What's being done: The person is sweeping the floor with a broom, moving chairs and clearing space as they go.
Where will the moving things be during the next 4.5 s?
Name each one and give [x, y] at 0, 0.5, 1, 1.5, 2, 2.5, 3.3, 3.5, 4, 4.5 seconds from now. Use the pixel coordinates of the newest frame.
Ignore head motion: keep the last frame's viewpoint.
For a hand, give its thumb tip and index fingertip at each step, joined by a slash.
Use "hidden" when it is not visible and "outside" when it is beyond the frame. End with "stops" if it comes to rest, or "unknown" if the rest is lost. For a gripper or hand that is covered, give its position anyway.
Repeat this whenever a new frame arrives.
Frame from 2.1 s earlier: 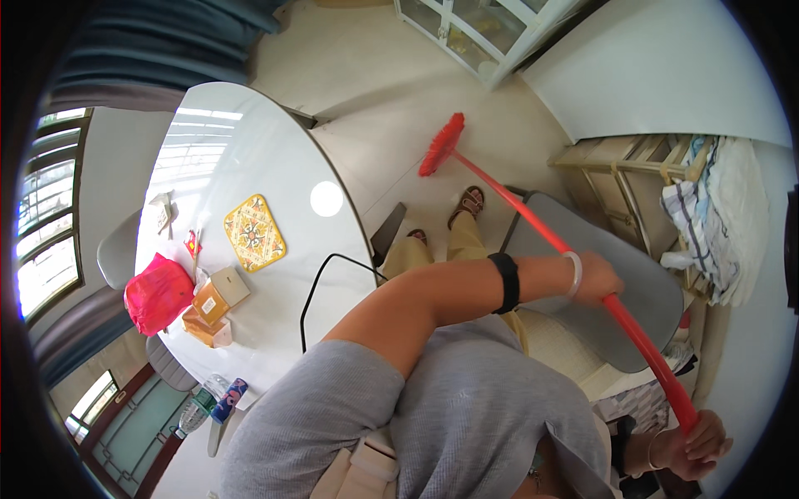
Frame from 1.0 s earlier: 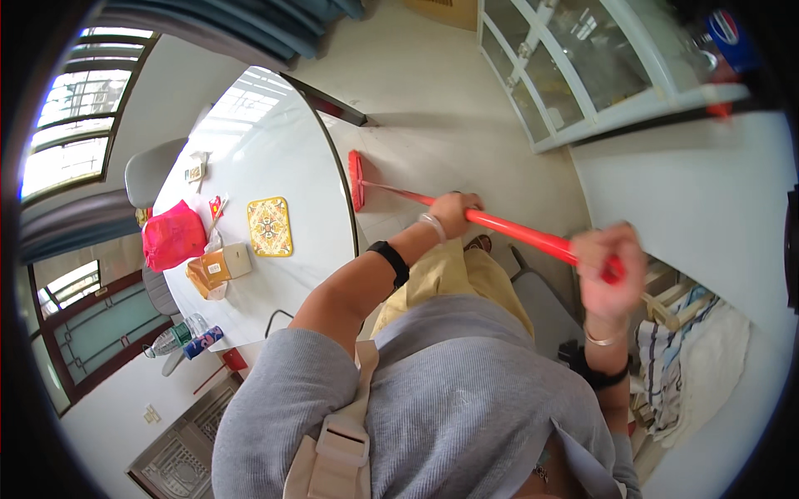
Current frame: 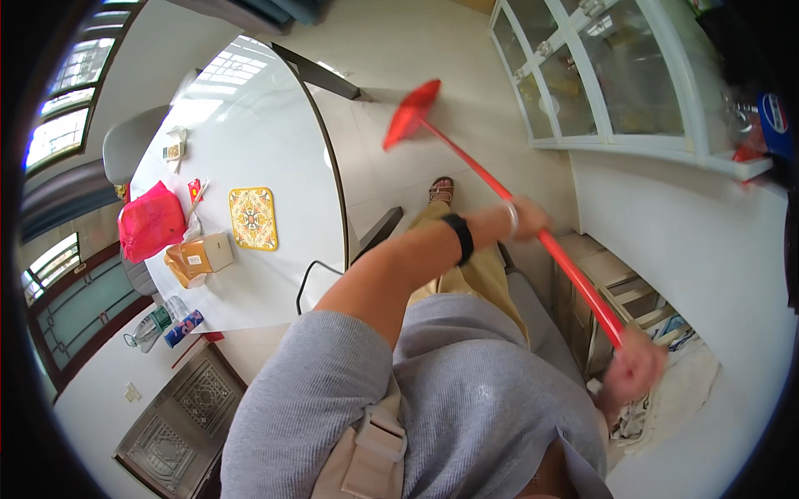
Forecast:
red broom: [512, 202] [565, 262] [549, 205] [540, 151] [510, 33] outside outside outside outside hidden
left hand: [533, 231]/[542, 231] [584, 320]/[591, 320] [552, 240]/[558, 241] [574, 208]/[581, 208] [584, 100]/[595, 104] [473, 17]/[482, 14] outside outside outside unknown
right hand: [639, 348]/[633, 351] [652, 471]/[640, 468] [617, 367]/[615, 368] [703, 310]/[696, 309] unknown

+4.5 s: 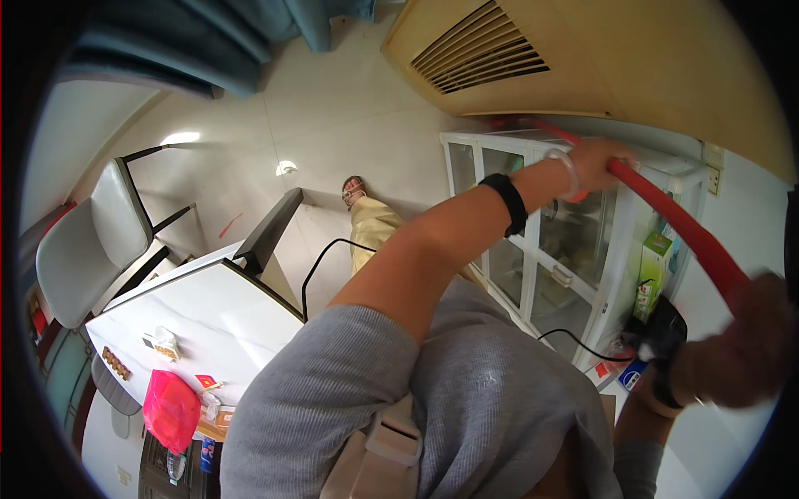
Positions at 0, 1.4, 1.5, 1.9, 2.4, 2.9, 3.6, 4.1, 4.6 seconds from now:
red broom: [612, 165] [513, 188] [478, 185] [487, 191] [424, 136] [382, 50] outside outside outside
left hand: [622, 178]/[628, 169] [546, 206]/[554, 197] [513, 204]/[521, 193] [544, 210]/[551, 204] [506, 148]/[509, 136] [437, 72]/[441, 60] outside outside outside

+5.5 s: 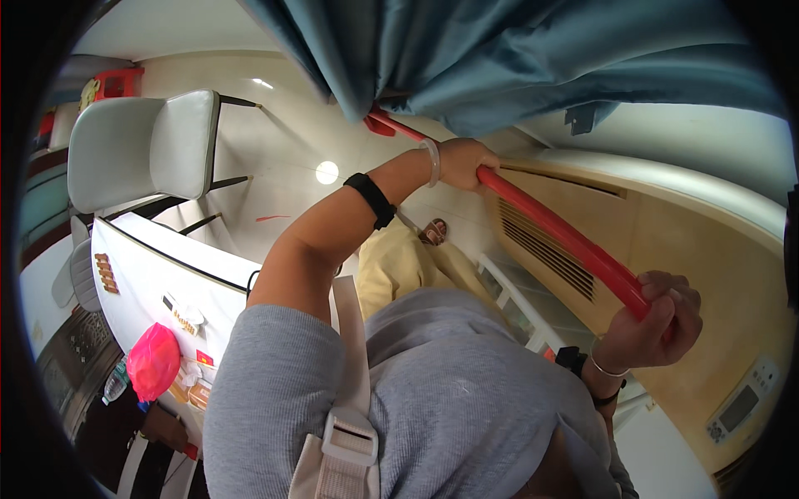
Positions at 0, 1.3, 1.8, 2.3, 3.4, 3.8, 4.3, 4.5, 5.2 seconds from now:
red broom: [487, 176] [221, 134] [219, 172] [225, 143] [232, 124] [235, 133] [496, 107] [476, 132] [311, 75]
blue and gray curtain: [499, 62] [499, 62] outside [634, 89] [657, 151] [643, 130] [550, 64] stops
left hand: [490, 197]/[490, 181] [250, 116]/[248, 113] [239, 144]/[239, 140] [252, 120]/[251, 116] [266, 94]/[266, 90] [282, 93]/[282, 88] [502, 105]/[511, 89] [523, 148]/[532, 140] [398, 67]/[403, 52]
right hand: [669, 305]/[675, 297] [176, 13]/outside outside [666, 135]/[675, 122] [691, 154]/[696, 152] [677, 156]/[676, 136] [659, 169]/[626, 10] [753, 374]/[773, 265] unknown

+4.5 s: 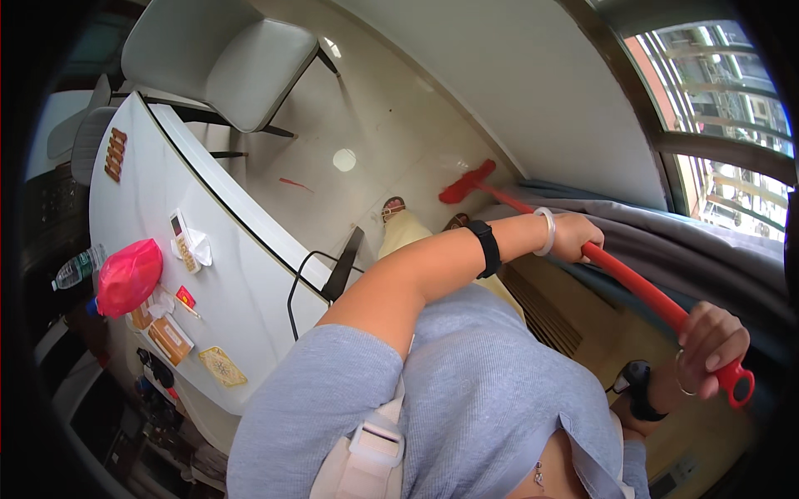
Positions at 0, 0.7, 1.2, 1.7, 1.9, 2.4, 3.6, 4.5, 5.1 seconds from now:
red broom: [587, 248] [521, 142] [493, 73] outside outside outside outside outside outside
gray padded chair: [225, 62] [225, 62] [225, 62] [225, 62] [225, 62] [225, 62] [290, 83] [324, 128] [400, 150]
left hand: [589, 260]/[597, 257] [554, 163]/[563, 155] [506, 98]/[514, 90] [499, 44]/[508, 35] outside [169, 20]/[151, 16] [213, 66]/[214, 52] [279, 104]/[278, 102] [430, 131]/[412, 119]
right hand: [694, 422]/[711, 378] [767, 306]/[756, 284] [657, 94]/[655, 98] unknown

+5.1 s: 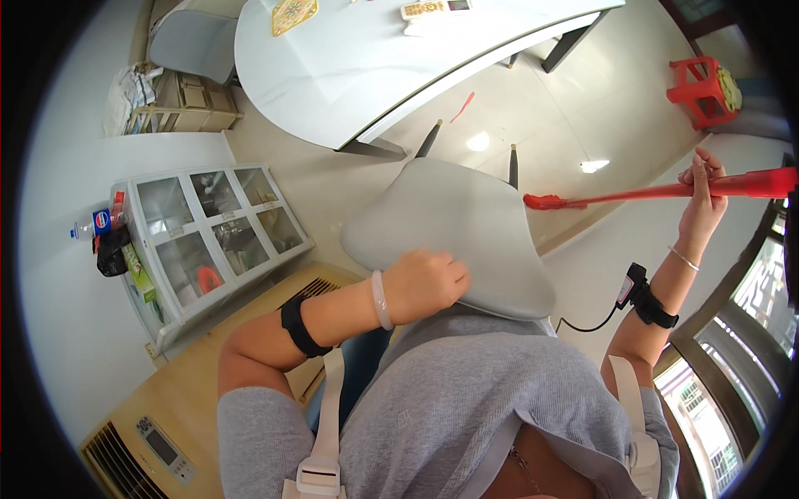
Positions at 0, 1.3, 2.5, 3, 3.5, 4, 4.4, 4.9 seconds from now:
red broom: [655, 192] [632, 109] [589, 87] [575, 138] [576, 171] [494, 137] [550, 165] [570, 172]
gray padded chair: [456, 231] [432, 225] [406, 313] [371, 291] [341, 267] [353, 266] stops
left hand: [446, 287]/[460, 275] [397, 263]/[412, 242] [359, 378]/[370, 354] [307, 340]/[313, 324] [255, 270]/[244, 258] [394, 306]/[370, 286] [394, 214]/[376, 186] [423, 87]/[404, 55]
right hand: [698, 158]/[697, 150] [682, 83]/[668, 78] [616, 20]/[609, 20] [634, 79]/[601, 96] [617, 183]/[605, 177] [497, 136]/[490, 137] [554, 174]/[551, 173] [575, 180]/[562, 165]

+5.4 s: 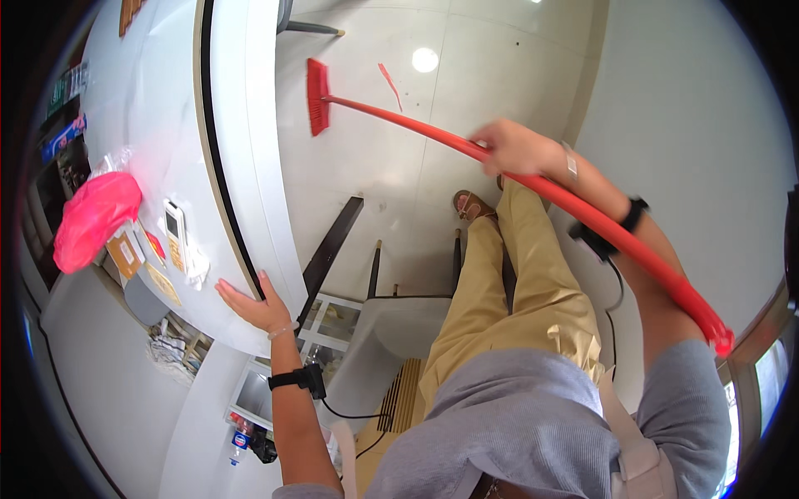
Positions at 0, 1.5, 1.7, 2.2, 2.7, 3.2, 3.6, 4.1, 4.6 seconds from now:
red broom: [499, 162] [542, 212] [491, 216] outside [455, 83] [657, 16] [515, 94] [451, 126] [531, 178]
left hand: [261, 273]/[220, 279] [271, 263]/[228, 269] [272, 258]/[228, 262] [275, 262]/[228, 264] [275, 264]/[229, 266] [276, 265]/[229, 267] [273, 265]/[229, 267] [264, 272]/[226, 275] [260, 275]/[222, 279]
right hand: [485, 167]/[468, 149] [585, 260]/[550, 209] [495, 235]/[479, 208] [654, 1]/outside [468, 96]/[444, 83] [726, 68]/[657, 25] [519, 108]/[492, 84] [426, 118]/[417, 101] [557, 222]/[532, 181]

